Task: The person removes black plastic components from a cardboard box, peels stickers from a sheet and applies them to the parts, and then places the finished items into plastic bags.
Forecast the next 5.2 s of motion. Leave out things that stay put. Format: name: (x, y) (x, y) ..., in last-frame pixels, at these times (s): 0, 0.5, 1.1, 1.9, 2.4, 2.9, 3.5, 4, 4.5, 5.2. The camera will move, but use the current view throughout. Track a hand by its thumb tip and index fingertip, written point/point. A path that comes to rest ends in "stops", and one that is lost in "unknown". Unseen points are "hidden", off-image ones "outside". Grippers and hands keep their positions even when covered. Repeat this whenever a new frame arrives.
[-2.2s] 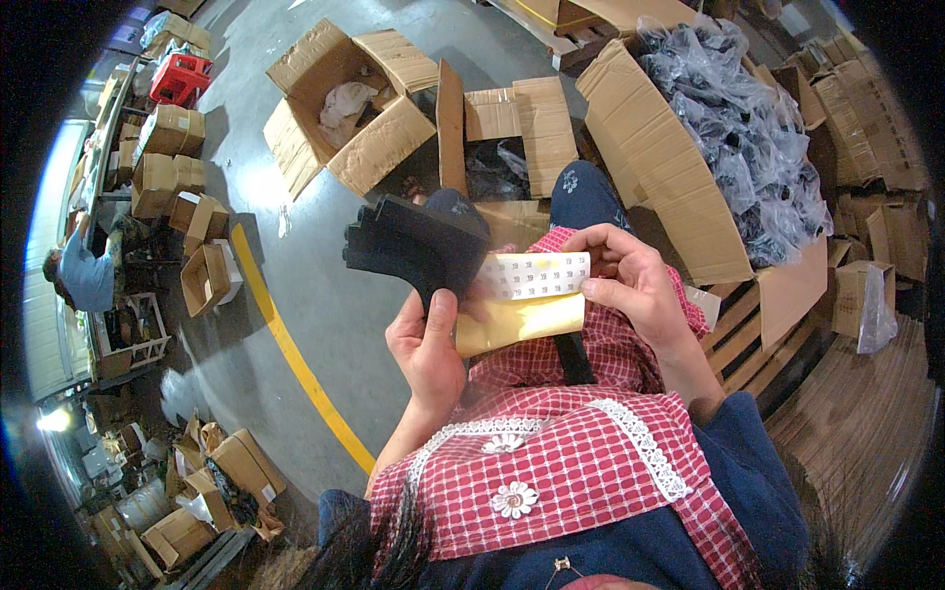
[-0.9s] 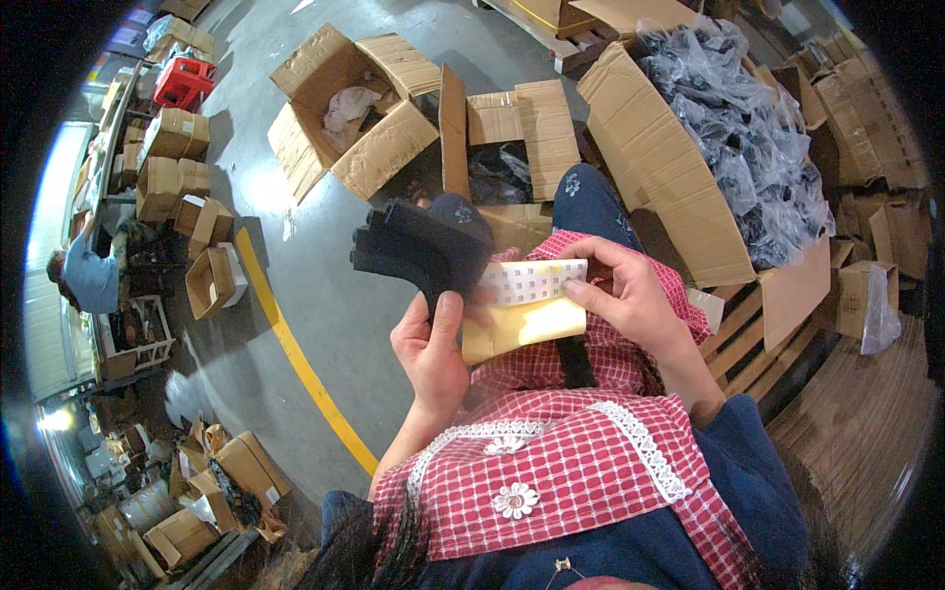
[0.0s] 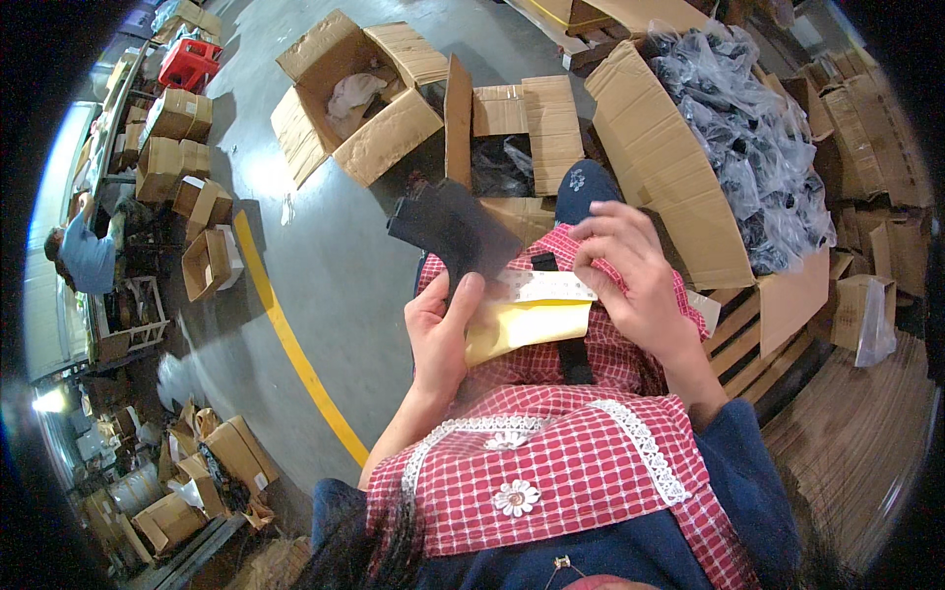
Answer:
bunch of black plastic brackets: (456, 236) (488, 241) (473, 239) (503, 241) (533, 255) (538, 258) (531, 256) (521, 252) (520, 253) (539, 259)
yellow sticker sheet: (529, 314) (543, 330) (543, 315) (556, 327) (563, 339) (565, 344) (570, 334) (561, 334) (557, 336) (574, 343)
left hand: (474, 278)/(488, 279) (505, 294)/(518, 286) (492, 289)/(506, 279) (520, 293)/(529, 287) (533, 300)/(541, 310) (531, 296)/(544, 310) (527, 293)/(543, 297) (520, 290)/(538, 282) (516, 288)/(536, 284) (544, 303)/(550, 309)
right hand: (585, 268)/(586, 263) (546, 253)/(556, 249) (599, 297)/(602, 275) (583, 263)/(583, 251) (557, 263)/(560, 253) (574, 277)/(577, 269) (595, 260)/(602, 235) (588, 308)/(591, 292) (596, 316)/(595, 303) (576, 273)/(581, 266)

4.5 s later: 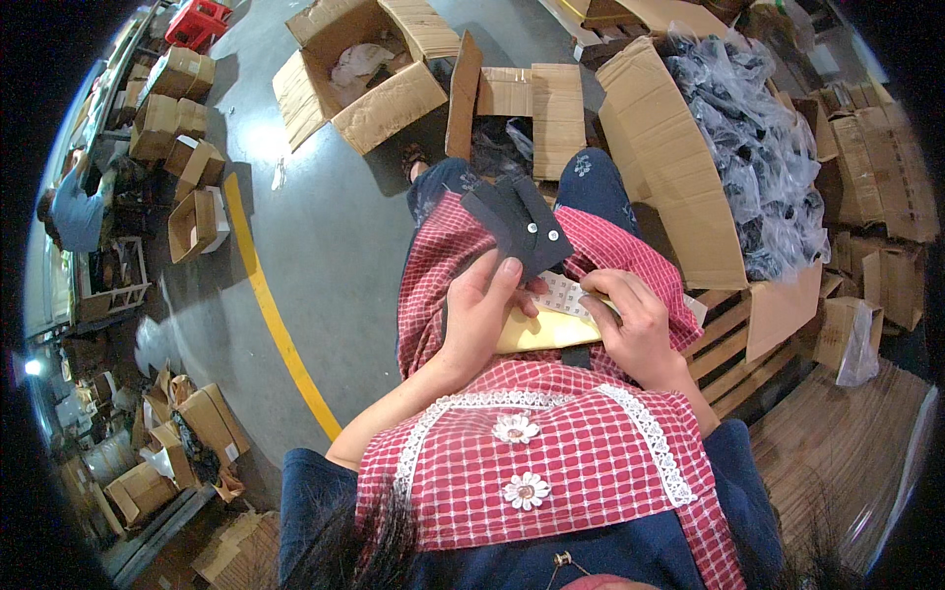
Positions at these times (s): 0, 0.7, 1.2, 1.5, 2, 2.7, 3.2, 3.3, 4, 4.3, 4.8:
bunch of black plastic brackets: (520, 227) (539, 235) (542, 234) (534, 228) (519, 223) (533, 231) (558, 247) (557, 245) (547, 235) stops
yellow sticker sheet: (551, 316) (567, 325) (568, 322) (562, 318) (554, 316) (556, 323) (574, 332) (573, 332) (573, 332) (568, 332) (569, 325)
left hand: (512, 262)/(533, 261) (540, 280)/(545, 288) (545, 284)/(551, 293) (532, 272)/(546, 278) (519, 267)/(537, 260) (535, 272)/(549, 272) (558, 299)/(561, 299) (555, 296)/(558, 298) (555, 292)/(557, 292) (553, 294)/(556, 294) (545, 286)/(554, 287)
right hand: (591, 300)/(592, 286) (578, 252)/(583, 244) (573, 233)/(580, 214) (584, 279)/(592, 254) (583, 298)/(585, 276) (598, 296)/(597, 287) (565, 240)/(554, 162) (561, 237)/(555, 171) (559, 252)/(566, 248) (555, 254)/(561, 239) (571, 273)/(569, 214)

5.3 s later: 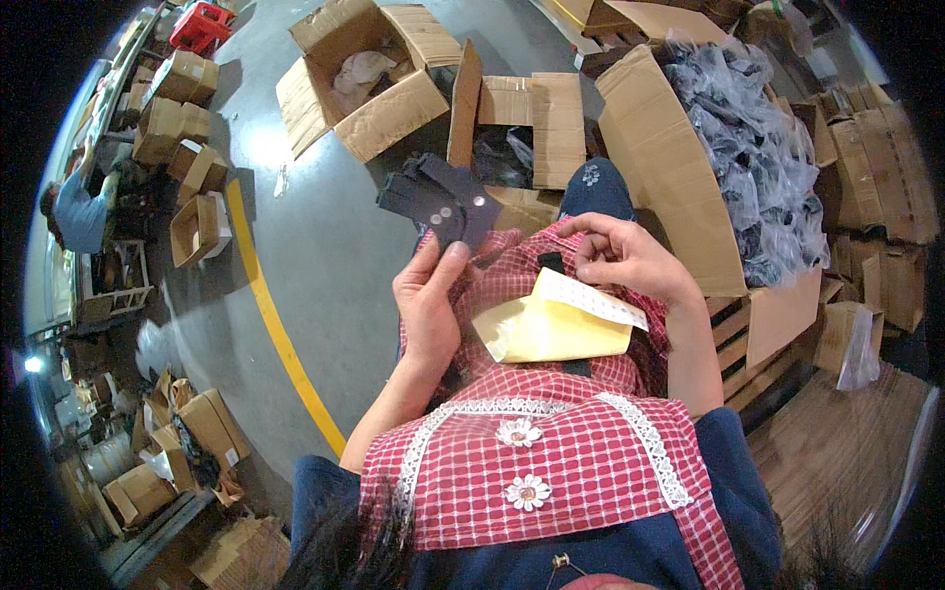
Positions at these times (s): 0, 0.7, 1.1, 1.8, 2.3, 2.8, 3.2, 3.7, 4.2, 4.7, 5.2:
bunch of black plastic brackets: (443, 204) (416, 196) (448, 141) (488, 115) (463, 88) (453, 83) (455, 82) (456, 87) (464, 83) (462, 81) (518, 86)
yellow sticker sheet: (558, 322) (567, 329) (552, 135) (515, 152) (493, 163) stops
clear plastic bag: hidden hidden hidden hidden (513, 127) (513, 127) (519, 129) (541, 147) (528, 119) (511, 86) (490, 81)
small cardboard box of black parts: (515, 143) (515, 143) (515, 143) (515, 143) (528, 163) (509, 124) (515, 136) stops
left hand: (460, 250)/(465, 234) (433, 230)/(441, 220) (456, 168)/(464, 159) (490, 126)/(497, 128) (476, 99)/(482, 99) (459, 95)/(465, 94) (462, 93)/(468, 93) (466, 96)/(472, 96) (470, 96)/(476, 96) (470, 91)/(478, 92) (512, 103)/(523, 105)
right hand: (580, 281)/(560, 242) (649, 365)/(605, 325) (587, 134)/(587, 134) (548, 204)/(552, 197) (583, 188)/(589, 184) (546, 101)/(566, 83) (514, 173)/(526, 165) (570, 151)/(574, 171) (531, 194)/(527, 176) (584, 102)/(577, 97) (557, 125)/(557, 119)

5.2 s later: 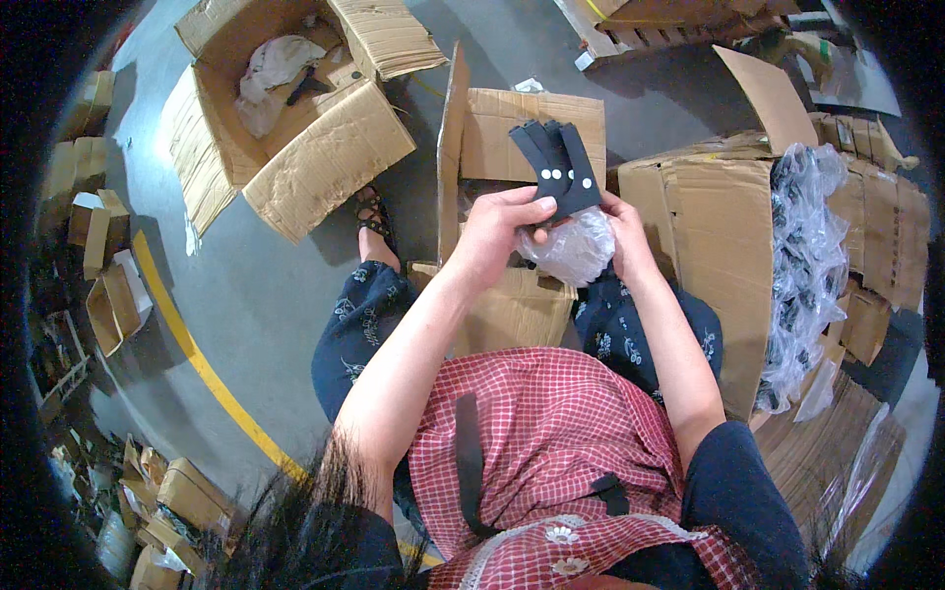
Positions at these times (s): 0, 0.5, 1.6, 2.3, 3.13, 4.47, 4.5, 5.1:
bunch of black plastic brackets: (558, 167) (575, 191) (587, 232) (585, 214) (577, 219) (566, 211) (566, 211) (559, 219)
clear plastic bag: (570, 245) (516, 220) (529, 339) (536, 332) (519, 325) (513, 329) (513, 329) (506, 339)
left hand: (549, 204)/(560, 199) (569, 247)/(565, 218) (556, 214)/(566, 240) (550, 197)/(566, 196) (527, 186)/(552, 187) (538, 186)/(568, 209) (537, 187)/(568, 211) (549, 193)/(573, 216)
right hand: (587, 206)/(582, 188) (559, 184)/(580, 160) (611, 237)/(609, 203) (623, 216)/(620, 205) (622, 219)/(618, 206) (604, 281)/(604, 261) (601, 284)/(602, 270) (578, 300)/(573, 291)

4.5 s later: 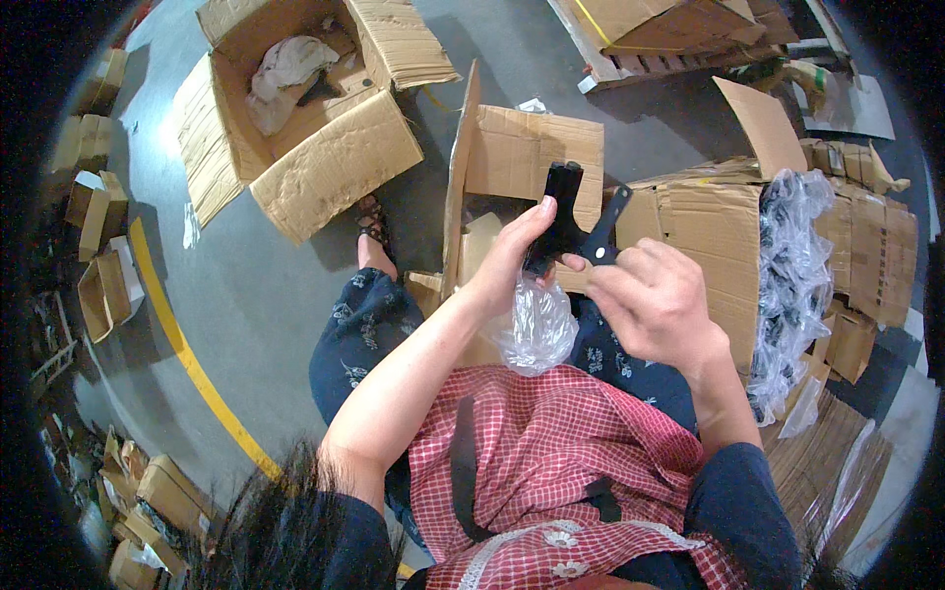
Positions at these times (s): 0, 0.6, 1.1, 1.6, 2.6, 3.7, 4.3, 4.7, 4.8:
bunch of black plastic brackets: (570, 227) (565, 233) (574, 235) (578, 283) (616, 390) (543, 491) (606, 506) (702, 407) (767, 339)
clear plastic bag: (534, 324) (533, 334) (527, 343) (512, 352) (511, 340) (544, 497) (606, 506) (706, 403) (769, 337)
left hand: (545, 203)/(571, 227) (556, 209)/(576, 232) (572, 229)/(587, 243) (572, 270)/(598, 287) (469, 335)/(470, 312) (525, 491)/(531, 483) (570, 542)/(586, 537) (635, 496)/(654, 484) (606, 472)/(618, 451)
right hand: (603, 295)/(605, 281) (581, 310)/(577, 300) (580, 307)/(549, 275) (656, 229)/(632, 197) (660, 378)/(643, 362) (562, 477)/(544, 473) (608, 468)/(633, 452) (745, 387)/(740, 376) (791, 353)/(785, 344)

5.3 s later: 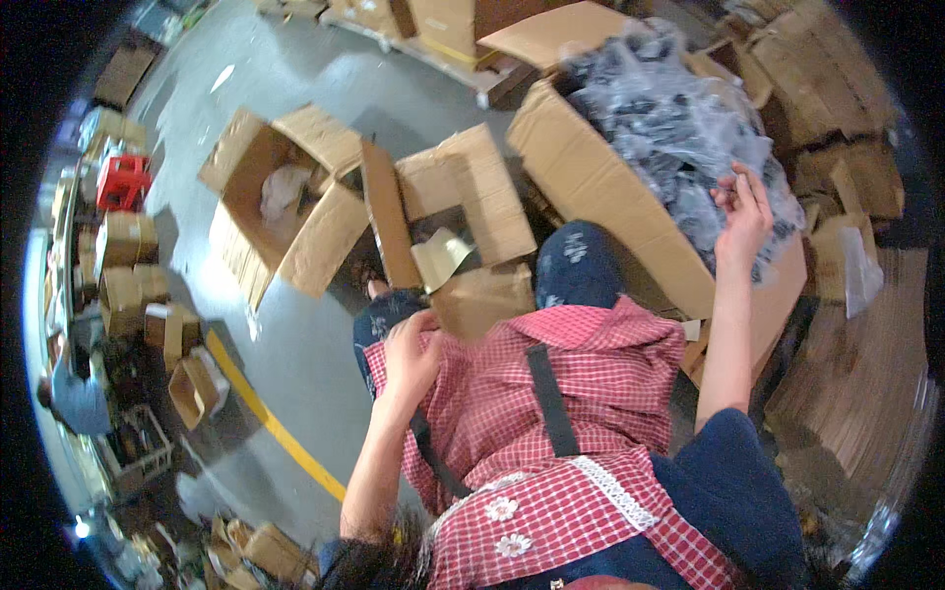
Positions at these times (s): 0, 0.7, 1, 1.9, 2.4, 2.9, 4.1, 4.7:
yellow sticker sheet: (442, 257) (442, 257) (442, 257) (442, 257) (442, 257) (442, 257) (447, 237) (451, 239)
small cardboard box of black parts: (447, 232) (451, 240) (458, 238) (451, 215) (453, 219) (430, 223) stops
left hand: (434, 335)/(428, 318) (428, 276)/(419, 265) (423, 272)/(413, 266) (433, 256)/(401, 232) (423, 252)/(396, 233) (412, 236)/(386, 222) (430, 238)/(432, 239) (432, 234)/(435, 228)
right hand: (732, 172)/(723, 162) (476, 254)/(479, 251) (530, 221)/(535, 220) (472, 132)/(479, 114) (477, 146)/(482, 121) (486, 232)/(481, 211) (461, 201)/(456, 200) (465, 214)/(448, 206)

